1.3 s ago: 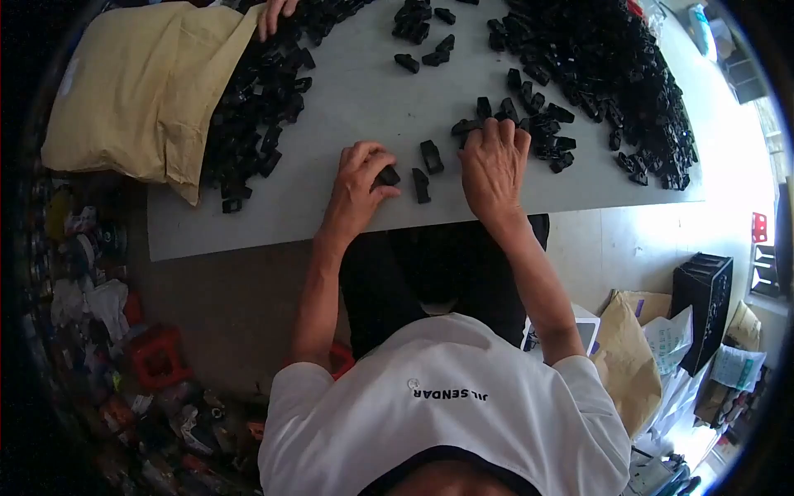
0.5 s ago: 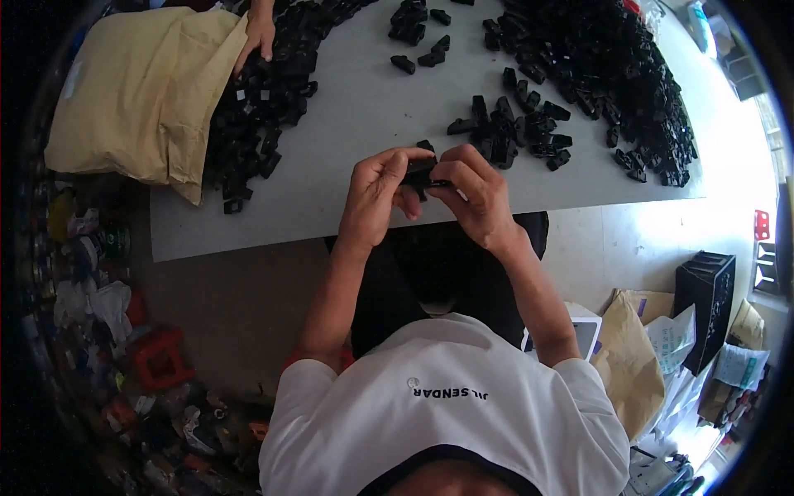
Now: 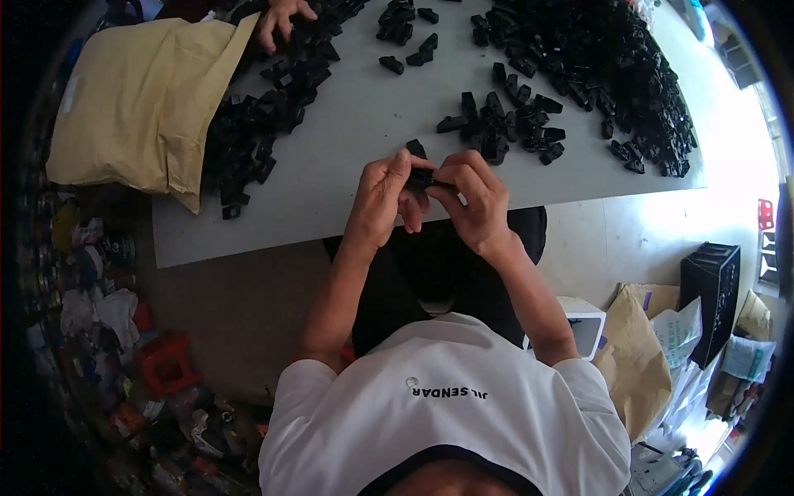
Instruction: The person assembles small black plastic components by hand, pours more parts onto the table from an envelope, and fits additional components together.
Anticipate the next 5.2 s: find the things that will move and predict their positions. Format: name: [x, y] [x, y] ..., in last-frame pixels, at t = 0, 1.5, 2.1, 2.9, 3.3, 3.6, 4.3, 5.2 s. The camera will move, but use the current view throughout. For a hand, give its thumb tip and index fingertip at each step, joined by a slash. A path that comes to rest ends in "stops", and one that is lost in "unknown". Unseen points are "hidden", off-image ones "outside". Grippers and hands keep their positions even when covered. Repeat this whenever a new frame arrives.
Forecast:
black plastic clip frame: hidden [401, 175] [426, 179] [431, 223] hidden hidden hidden hidden
black plastic clip frame: [416, 150] [416, 150] [416, 150] [416, 150] [417, 157] [417, 153] [449, 175] [442, 181]
black plastic clip insert: hidden [463, 140] [458, 173] [444, 225] hidden hidden hidden hidden
black plastic clip insert: hidden hidden hidden [490, 191] [490, 189] [487, 182] [467, 175] [462, 184]
left hand: [400, 146]/[431, 171] [401, 182]/[404, 167] [433, 189]/[439, 158] [429, 217]/[431, 192] [406, 181]/[423, 152] [419, 170]/[423, 149] [434, 151]/[453, 160] [444, 181]/[446, 166]
right hand: [433, 192]/[439, 178] [471, 150]/[461, 126] [454, 189]/[452, 166] [439, 232]/[448, 220] [481, 201]/[495, 184] [487, 190]/[493, 172] [460, 184]/[461, 167] [455, 192]/[464, 176]

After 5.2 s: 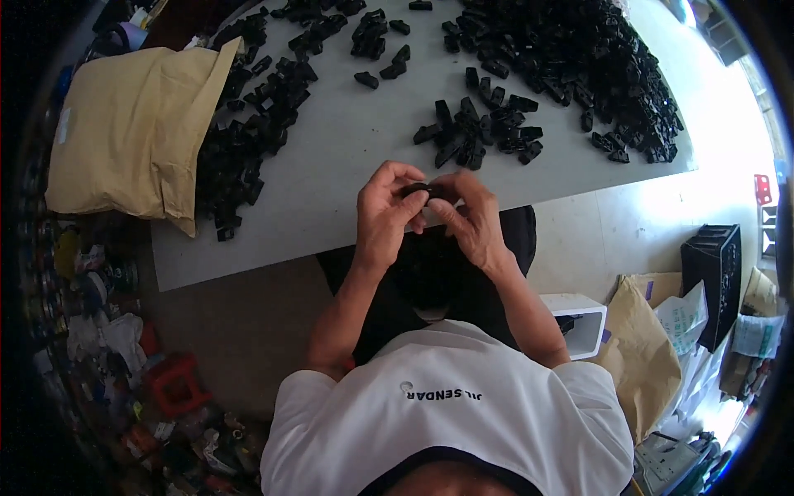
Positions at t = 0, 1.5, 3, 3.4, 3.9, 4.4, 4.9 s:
black plastic clip insert: hidden [426, 168] [460, 208] [462, 215] [469, 207] [456, 211] hidden
black plastic clip frame: hidden hidden [441, 191] [445, 196] [444, 205] [439, 208] hidden
left hand: [422, 190]/[423, 175] [353, 105]/[347, 80] [440, 198]/[451, 177] [451, 215]/[455, 178] [451, 218]/[458, 188] [440, 214]/[443, 190] [416, 142]/[417, 124]
right hand: [434, 200]/[442, 184] [443, 177]/[436, 160] [463, 215]/[461, 197] [461, 226]/[462, 208] [458, 215]/[470, 196] [443, 225]/[455, 208] [452, 188]/[469, 176]

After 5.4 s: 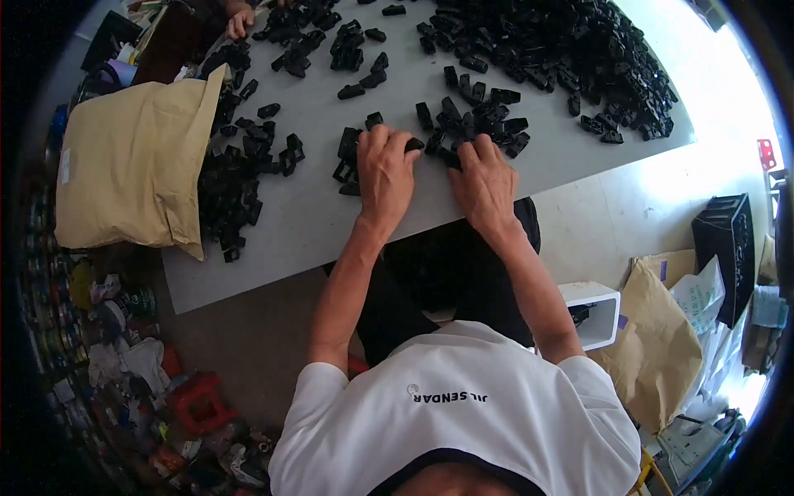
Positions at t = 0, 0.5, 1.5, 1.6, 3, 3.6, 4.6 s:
black plastic clip frame: [351, 190] [367, 188] [403, 184] [404, 185] [403, 239] hidden hidden
black plastic clip insert: [449, 157] [443, 172] [435, 172] [433, 173] [416, 238] hidden hidden
black plastic clip frame: hidden hidden [351, 189] [351, 189] [351, 189] [359, 197] [392, 207]
black plastic clip insert: hidden [436, 141] [436, 141] [436, 141] [436, 141] [434, 148] [413, 202]
left hand: [411, 153]/[409, 140] [371, 194]/[359, 177] [398, 197]/[405, 173] [398, 197]/[406, 174] [407, 238]/[404, 220] [368, 204]/[362, 187] [406, 215]/[411, 191]
right hand: [460, 172]/[467, 159] [450, 191]/[461, 175] [447, 185]/[434, 169] [447, 184]/[432, 169] [422, 248]/[433, 241] [450, 150]/[440, 141] [418, 215]/[411, 193]

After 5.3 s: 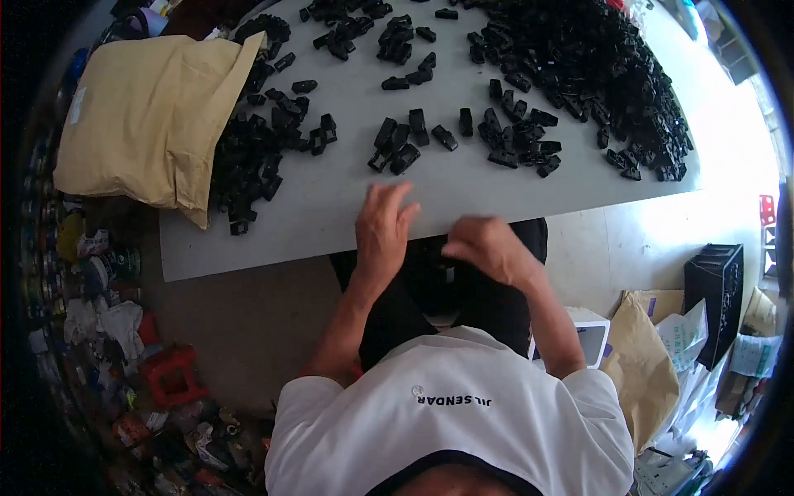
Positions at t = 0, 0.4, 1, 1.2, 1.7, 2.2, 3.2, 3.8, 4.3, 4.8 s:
black plastic clip frame: [404, 159] [414, 164] [428, 188] [432, 191] [435, 216] hidden hidden hidden hidden hidden
black plastic clip insert: [444, 138] [438, 138] [445, 187] [448, 190] [446, 215] hidden hidden hidden hidden hidden
black plastic clip frame: [380, 159] [380, 159] [380, 159] [380, 159] [380, 159] [383, 148] [422, 184] [425, 218] hidden hidden
black plastic clip insert: [465, 122] [465, 122] [465, 122] [465, 122] [465, 122] [468, 119] [439, 182] [437, 218] hidden hidden
left hand: [419, 209]/[414, 188] [412, 178]/[408, 163] [412, 165]/[436, 170] [418, 168]/[446, 177] [431, 209]/[430, 198] [386, 164]/[373, 150] [399, 161]/[433, 171] [417, 202]/[418, 192] [394, 140]/[385, 121] [396, 155]/[385, 146]
right hand: [451, 241]/[456, 232] [444, 146]/[446, 136] [449, 202]/[449, 179] [448, 204]/[452, 182] [446, 219]/[450, 211] [466, 135]/[469, 119] [440, 195]/[439, 173] [433, 218]/[438, 215] [484, 164]/[484, 153] [471, 150]/[478, 134]

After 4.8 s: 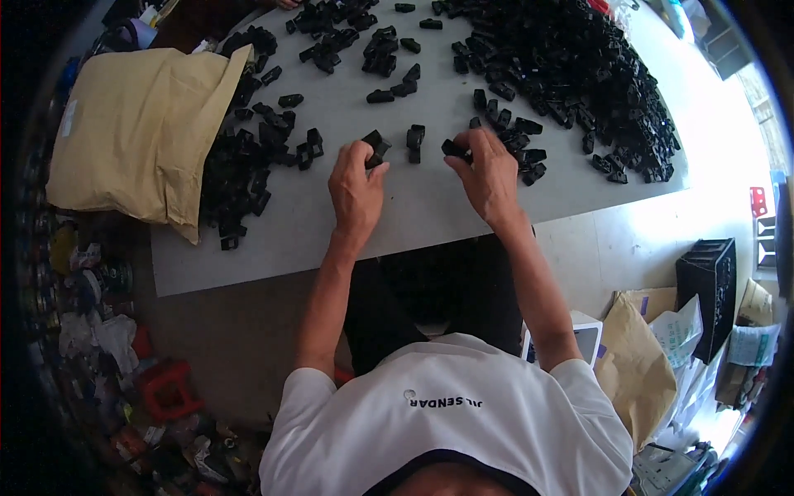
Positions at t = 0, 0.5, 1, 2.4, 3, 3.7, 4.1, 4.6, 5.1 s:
black plastic clip frame: [370, 140] [370, 140] [370, 140] [372, 148] [417, 195] [425, 206] hidden hidden hidden
black plastic clip frame: [376, 154] [409, 188] [413, 191] hidden hidden hidden hidden hidden hidden
black plastic clip insert: [455, 150] [431, 177] [437, 189] hidden hidden hidden hidden hidden hidden
black plastic clip insert: hidden hidden [492, 172] [488, 177] [445, 194] [441, 208] hidden hidden hidden
black plastic clip frame: [416, 135] [416, 135] [416, 135] [416, 135] [416, 135] [416, 135] [416, 135] [411, 125] [388, 146]
black plastic clip insert: hidden hidden hidden hidden [477, 130] [477, 130] [477, 130] [477, 130] [452, 136]
left hand: [384, 167]/[372, 159] [417, 196]/[403, 174] [420, 200]/[419, 182] [380, 153]/[370, 147] [428, 202]/[425, 181] [434, 208]/[436, 195] [418, 210]/[411, 192] [409, 133]/[404, 118] [375, 146]/[383, 147]
right hand: [458, 160]/[464, 144] [433, 191]/[438, 168] [430, 204]/[432, 182] [490, 185]/[493, 166] [451, 204]/[450, 187] [439, 216]/[441, 196] [435, 253]/[440, 243] [432, 148]/[426, 128] [465, 148]/[464, 136]

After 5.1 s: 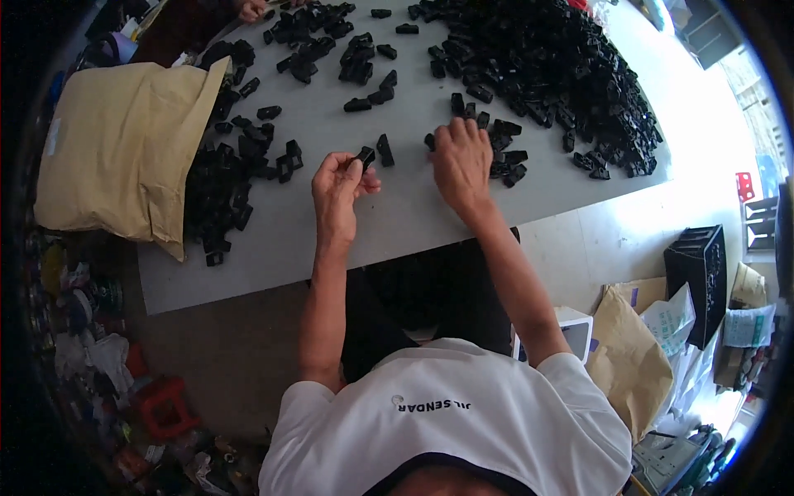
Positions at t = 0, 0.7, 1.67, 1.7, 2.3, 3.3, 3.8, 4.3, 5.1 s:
black plastic clip frame: [365, 157] [387, 188] [398, 216] [397, 216] hidden hidden hidden hidden hidden
black plastic clip frame: [385, 150] [385, 150] [385, 150] [385, 150] [385, 144] [395, 195] [386, 207] hidden hidden
black plastic clip insert: [432, 141] [436, 179] [412, 217] [410, 217] hidden hidden hidden hidden hidden
black plastic clip insert: hidden [469, 154] [469, 154] [469, 154] [473, 152] [421, 186] [407, 205] hidden hidden
black plastic clip frame: hidden [294, 153] [294, 153] [294, 153] [294, 153] [294, 153] [294, 153] [294, 152] [343, 155]
left hand: [354, 155]/[363, 155] [379, 187]/[393, 178] [403, 217]/[408, 200] [404, 217]/[407, 200] [392, 143]/[378, 135] [416, 201]/[416, 186] [404, 199]/[404, 195] [303, 154]/[290, 151] [338, 158]/[335, 150]
right hand: [445, 153]/[444, 141] [450, 179]/[439, 163] [411, 224]/[421, 211] [411, 225]/[420, 214] [477, 165]/[484, 158] [426, 202]/[436, 188] [414, 212]/[415, 201] [423, 271]/[427, 256] [463, 187]/[467, 172]

